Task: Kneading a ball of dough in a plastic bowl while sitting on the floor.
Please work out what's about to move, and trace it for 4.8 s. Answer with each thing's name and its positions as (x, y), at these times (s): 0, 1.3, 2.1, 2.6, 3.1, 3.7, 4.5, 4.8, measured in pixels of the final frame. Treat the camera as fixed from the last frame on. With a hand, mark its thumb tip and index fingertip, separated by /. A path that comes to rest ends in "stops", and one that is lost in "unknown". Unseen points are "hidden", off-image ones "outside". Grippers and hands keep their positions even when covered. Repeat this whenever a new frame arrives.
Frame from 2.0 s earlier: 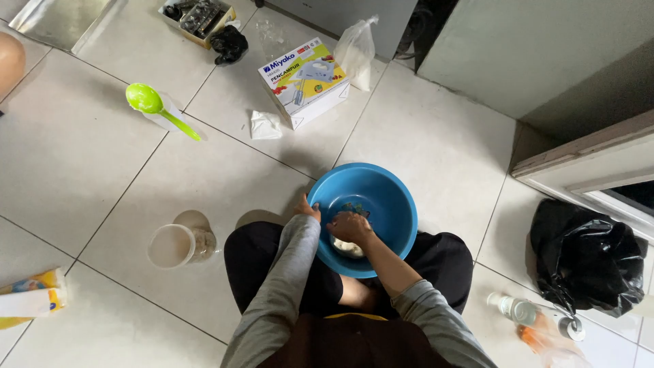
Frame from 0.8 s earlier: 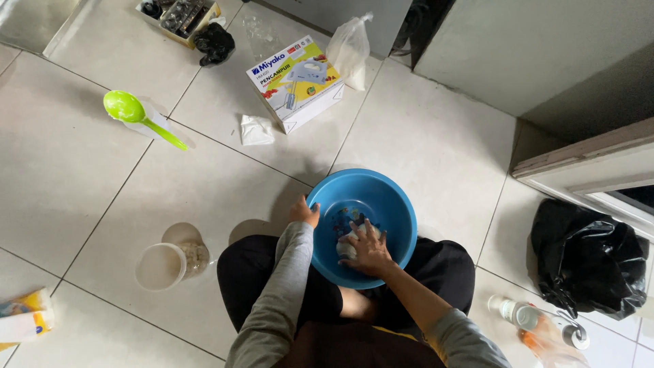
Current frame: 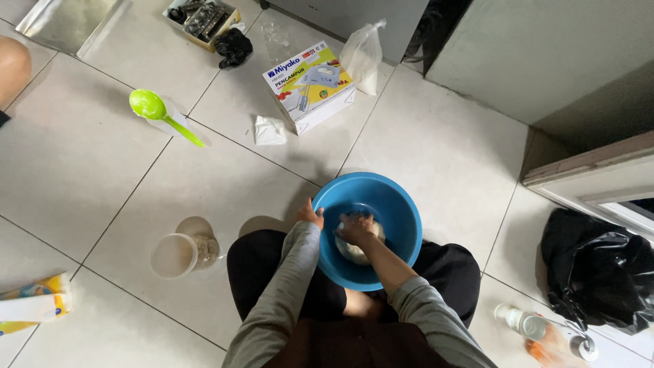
ball of white dough: (359, 240) (360, 235) (343, 226) (352, 229) (353, 236) (350, 237) (370, 249) (366, 250)
left hand: (322, 207)/(309, 198) (319, 210)/(306, 199) (325, 201)/(314, 190) (323, 204)/(312, 198) (326, 201)/(316, 189) (325, 200)/(315, 189) (326, 198)/(317, 191) (330, 196)/(319, 186)
right hand: (332, 231)/(341, 222) (362, 243)/(375, 241) (334, 224)/(345, 226) (345, 232)/(350, 229) (377, 228)/(374, 225) (329, 207)/(341, 217) (349, 249)/(369, 252) (356, 252)/(353, 240)

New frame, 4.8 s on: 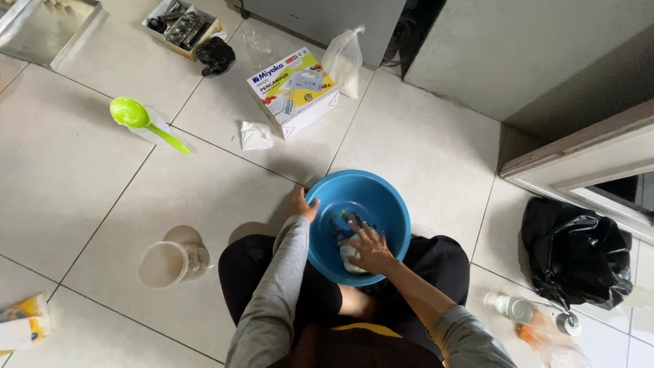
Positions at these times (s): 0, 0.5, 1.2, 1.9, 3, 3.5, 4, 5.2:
ball of white dough: (357, 254) (350, 240) (354, 237) (368, 229) (353, 227) (349, 227) (353, 227) (352, 240)
right hand: (347, 256)/(344, 244) (326, 230)/(335, 230) (327, 218)/(337, 223) (379, 224)/(388, 220) (336, 243)/(347, 237) (355, 261)/(349, 255) (353, 195)/(365, 198) (328, 249)/(335, 232)

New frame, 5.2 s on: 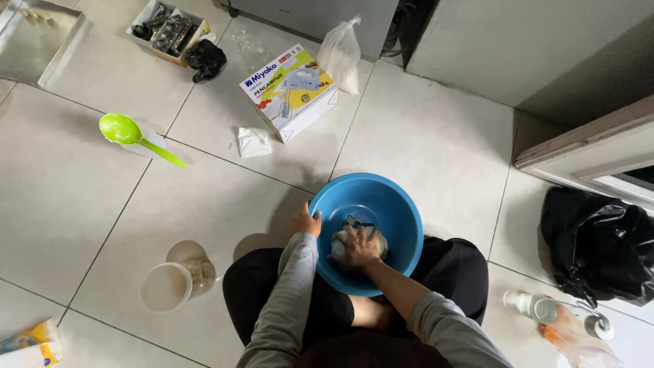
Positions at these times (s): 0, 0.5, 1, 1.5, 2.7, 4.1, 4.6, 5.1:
ball of white dough: (358, 246) (357, 231) (356, 240) (366, 259) (352, 254) (350, 243) (355, 240) (358, 251)
right hand: (333, 258)/(339, 239) (326, 212)/(349, 213) (334, 220)/(341, 220) (357, 273)/(358, 252) (356, 260)/(369, 253) (361, 240)/(361, 230) (351, 205)/(363, 215) (331, 234)/(348, 231)

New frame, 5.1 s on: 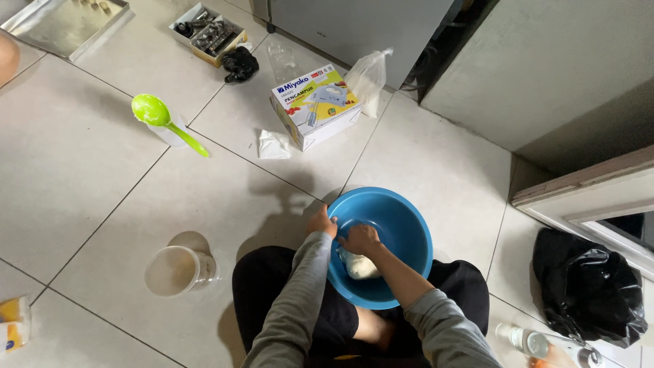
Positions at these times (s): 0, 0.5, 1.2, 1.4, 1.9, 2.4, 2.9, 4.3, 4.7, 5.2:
ball of white dough: (361, 260) (366, 268) (362, 258) (361, 255) (363, 253) (375, 272) (396, 258) (356, 246) (360, 248) (364, 251)
right hand: (337, 240)/(352, 241) (358, 275)/(369, 263) (341, 260)/(344, 247) (336, 244)/(342, 235) (333, 234)/(343, 229) (365, 262)/(373, 257) (437, 245)/(427, 246) (339, 224)/(343, 226) (347, 256)/(348, 239) (364, 266)/(362, 261)

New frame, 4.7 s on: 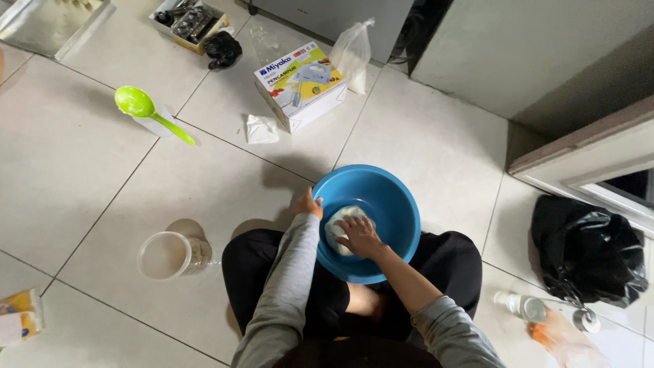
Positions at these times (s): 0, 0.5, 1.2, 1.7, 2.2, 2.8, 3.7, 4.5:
ball of white dough: (348, 230) (351, 233) (352, 239) (349, 251) (350, 249) (349, 238) (360, 258) (355, 235)
right hand: (335, 239)/(337, 222) (352, 248)/(350, 243) (346, 207)/(354, 214) (327, 242)/(347, 237) (332, 258)/(333, 247) (330, 220)/(329, 210) (352, 258)/(360, 248) (362, 248)/(364, 237)

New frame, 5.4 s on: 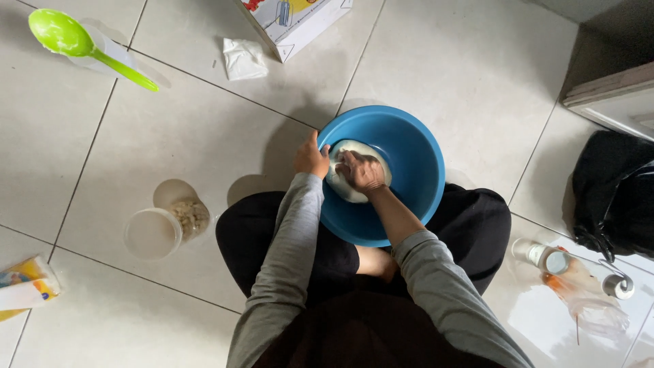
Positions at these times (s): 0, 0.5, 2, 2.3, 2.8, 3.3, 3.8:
ball of white dough: (357, 171) (351, 180) (377, 202) (378, 191) (371, 180) (372, 186) (381, 203)
right hand: (337, 167)/(344, 159) (370, 197)/(369, 188) (370, 210)/(359, 208) (349, 211)/(352, 193) (348, 162)/(356, 167) (334, 174)/(345, 169) (375, 226)/(367, 207)

